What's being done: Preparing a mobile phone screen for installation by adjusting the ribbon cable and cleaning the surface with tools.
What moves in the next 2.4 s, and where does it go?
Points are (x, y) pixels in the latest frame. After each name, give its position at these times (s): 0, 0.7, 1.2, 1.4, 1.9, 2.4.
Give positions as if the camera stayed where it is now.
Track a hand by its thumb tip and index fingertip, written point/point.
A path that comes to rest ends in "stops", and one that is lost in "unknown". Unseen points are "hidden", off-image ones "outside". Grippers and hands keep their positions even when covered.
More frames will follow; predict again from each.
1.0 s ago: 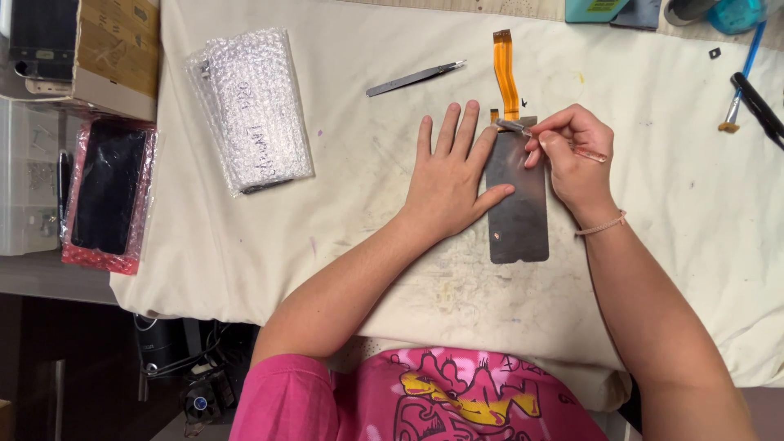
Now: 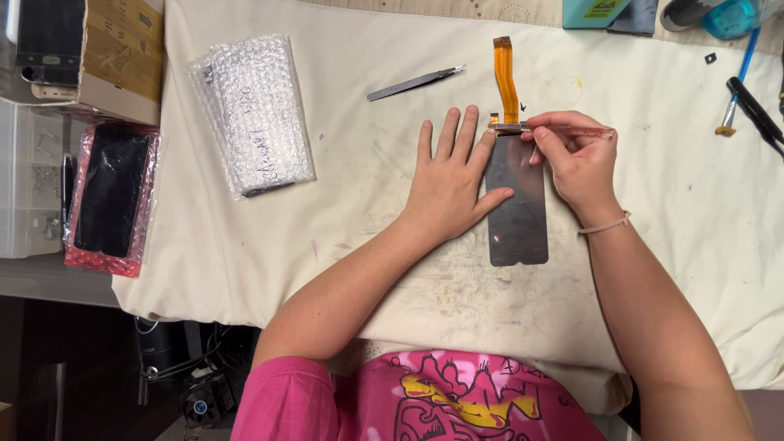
thin tool with clear pink handle: (554, 130) (558, 130) (564, 130) (564, 130) (570, 124) (569, 125)
right hand: (535, 132)/(529, 123) (541, 134)/(533, 122) (547, 130)/(538, 127) (547, 130)/(539, 127) (551, 125)/(543, 122) (553, 125)/(544, 122)

